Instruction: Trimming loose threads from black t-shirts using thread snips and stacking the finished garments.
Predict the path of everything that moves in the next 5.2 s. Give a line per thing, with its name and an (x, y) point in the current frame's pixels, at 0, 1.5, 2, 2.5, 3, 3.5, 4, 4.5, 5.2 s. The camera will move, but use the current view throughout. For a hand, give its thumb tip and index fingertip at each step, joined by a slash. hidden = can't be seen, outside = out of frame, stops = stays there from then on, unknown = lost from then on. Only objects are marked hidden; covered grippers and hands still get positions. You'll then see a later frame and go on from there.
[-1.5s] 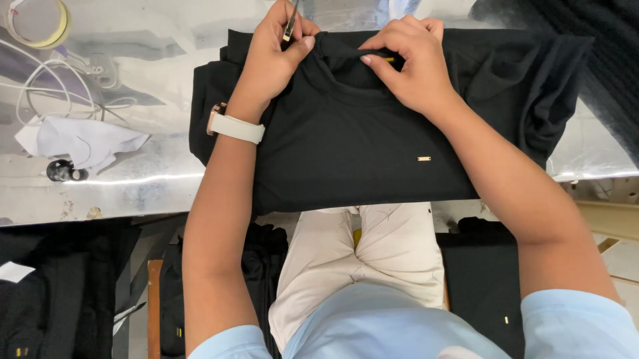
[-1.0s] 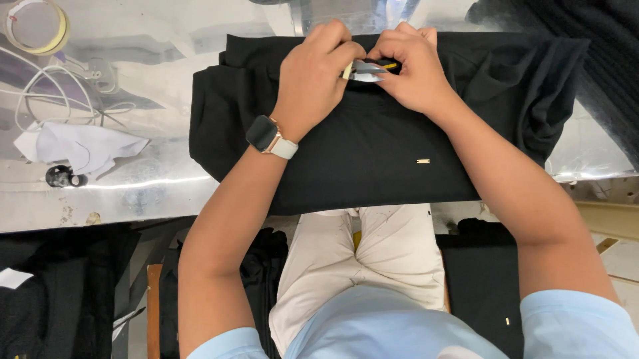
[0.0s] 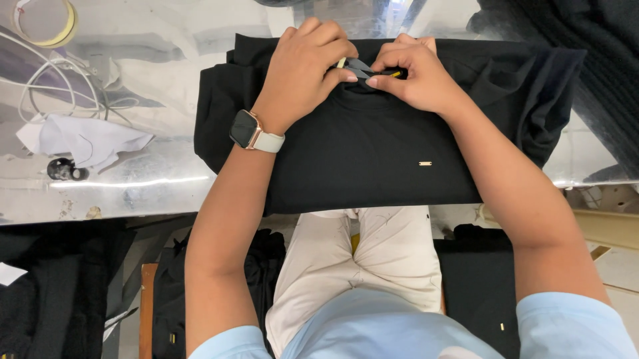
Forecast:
thread snips: (350, 66) (345, 73) (343, 75) (341, 72) (337, 69) (337, 68) (326, 55) (327, 57) (330, 58)
left hand: (358, 72)/(351, 60) (326, 64)/(344, 70) (332, 68)/(346, 76) (341, 70)/(347, 77) (337, 71)/(344, 73) (329, 66)/(340, 71) (308, 63)/(324, 54) stops
right hand: (367, 81)/(371, 83) (377, 85)/(382, 70) (375, 79)/(389, 74) (378, 78)/(391, 76) (379, 81)/(402, 67) (389, 78)/(404, 63) (454, 59)/(460, 40) (454, 42)/(453, 53) (452, 46)/(456, 40)

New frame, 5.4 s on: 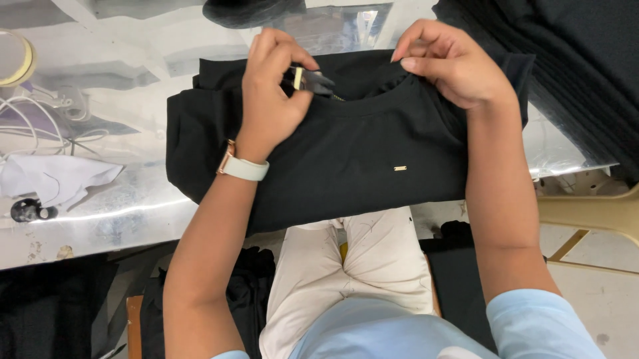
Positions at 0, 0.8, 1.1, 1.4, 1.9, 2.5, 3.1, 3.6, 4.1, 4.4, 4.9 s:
thread snips: (308, 81) (367, 138) (369, 171) (386, 175) (385, 183) (384, 181) (351, 161) (374, 163) (374, 161) (374, 163) (361, 172)
black t-shirt with gold tag: (351, 143) (353, 160) (353, 173) (354, 174) (357, 175) (358, 176) (361, 178) (358, 178) (358, 181) stops
left hand: (298, 83)/(311, 71) (381, 112)/(371, 117) (363, 140)/(377, 146) (370, 148)/(383, 156) (372, 154)/(382, 159) (384, 161)/(386, 160) (363, 167)/(345, 158) (382, 172)/(364, 158) (385, 169)/(363, 153) (380, 162)/(373, 166) (375, 165)/(364, 178)
right hand: (402, 63)/(402, 61) (390, 116)/(388, 112) (383, 150)/(388, 148) (386, 154)/(388, 153) (381, 160)/(388, 158) (383, 164)/(386, 162) (385, 166)/(388, 164) (385, 166)/(387, 164) (383, 170)/(391, 166) (388, 170)/(394, 158) (410, 154)/(402, 147)

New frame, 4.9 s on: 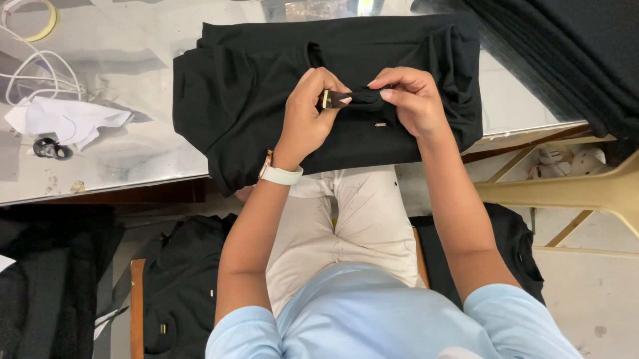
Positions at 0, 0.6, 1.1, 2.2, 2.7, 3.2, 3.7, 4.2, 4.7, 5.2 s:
thread snips: (333, 99) (342, 101) (336, 73) (357, 95) stops
left hand: (346, 94)/(336, 103) (353, 100)/(348, 99) (350, 76)/(340, 72) (359, 103)/(353, 89) (358, 101)/(352, 89) (357, 102)/(350, 89) (361, 99)/(355, 86) (358, 97)/(348, 94) (359, 95)/(356, 94) (361, 100)/(352, 90)
right hand: (381, 92)/(374, 86) (362, 104)/(367, 98) (365, 97)/(368, 97) (362, 101)/(365, 98) (359, 103)/(362, 100) (362, 103)/(364, 102) (361, 103)/(364, 102) (358, 103)/(362, 100) (363, 102)/(362, 102) (363, 102)/(365, 105)

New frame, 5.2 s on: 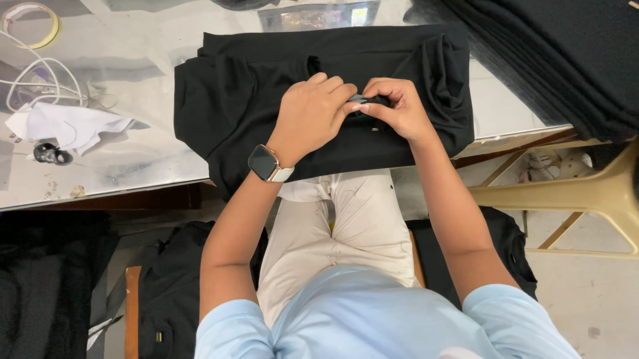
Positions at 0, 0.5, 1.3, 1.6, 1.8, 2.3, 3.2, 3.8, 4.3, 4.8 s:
thread snips: (355, 99) (356, 95) (359, 97) (358, 100) (341, 87) (347, 121) (352, 90) (348, 60) (351, 55) (370, 103)
left hand: (359, 105)/(350, 96) (358, 101)/(354, 96) (360, 102)/(355, 98) (349, 98)/(358, 102) (356, 86)/(345, 92) (347, 93)/(341, 114) (361, 96)/(354, 96) (355, 58)/(339, 62) (364, 56)/(343, 56) (383, 116)/(375, 114)
right hand: (360, 107)/(362, 110) (361, 109)/(362, 110) (360, 109)/(363, 111) (356, 107)/(359, 111) (359, 105)/(362, 109) (364, 103)/(367, 99) (381, 97)/(371, 90) (398, 100)/(393, 94) (392, 97)/(388, 104) (392, 108)/(377, 103)

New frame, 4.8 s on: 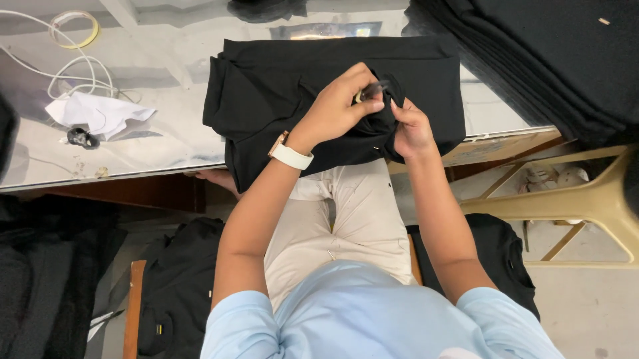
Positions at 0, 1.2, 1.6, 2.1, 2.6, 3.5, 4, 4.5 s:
thread snips: (369, 92) (322, 93) (312, 81) (297, 122) (347, 172) (348, 199) (255, 109) (285, 123)
black t-shirt with gold tag: (332, 118) (334, 121) (332, 122) (332, 124) (322, 120) (315, 125) (323, 127) (339, 133)
left hand: (381, 104)/(374, 102) (328, 112)/(322, 105) (318, 83)/(311, 78) (319, 119)/(292, 120) (340, 153)/(346, 152) (330, 172)/(347, 161) (262, 96)/(269, 87) (275, 101)/(294, 91)
right hand: (390, 102)/(376, 98) (400, 101)/(411, 110) (375, 106)/(365, 105) (321, 113)/(319, 83) (332, 129)/(328, 122) (315, 113)/(306, 119) (332, 125)/(312, 116) (422, 56)/(409, 56)

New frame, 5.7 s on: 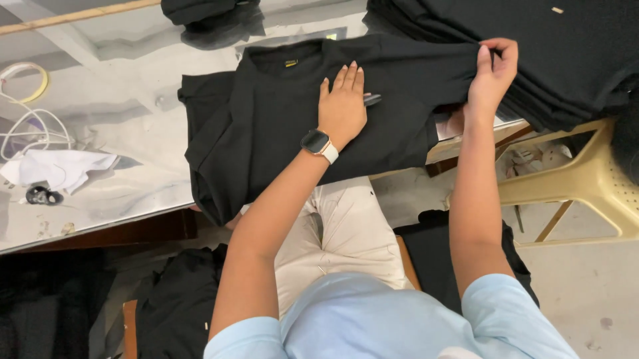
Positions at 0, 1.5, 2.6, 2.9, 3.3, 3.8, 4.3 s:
thread snips: (368, 101) (250, 154) (264, 163) (244, 174) (294, 170) (281, 173) (253, 174)
black t-shirt with gold tag: (319, 115) (289, 133) (272, 148) (274, 147) (276, 140) (275, 139) (280, 138)
left hand: (366, 93)/(360, 70) (250, 162)/(245, 154) (271, 168)/(266, 169) (246, 178)/(260, 169) (306, 167)/(297, 175) (295, 167)/(296, 172) (259, 171)/(259, 167)
right hand: (486, 50)/(487, 48) (339, 118)/(315, 101) (329, 166)/(326, 181) (310, 158)/(322, 165) (340, 128)/(352, 143) (341, 130)/(348, 141) (344, 175)/(345, 162)

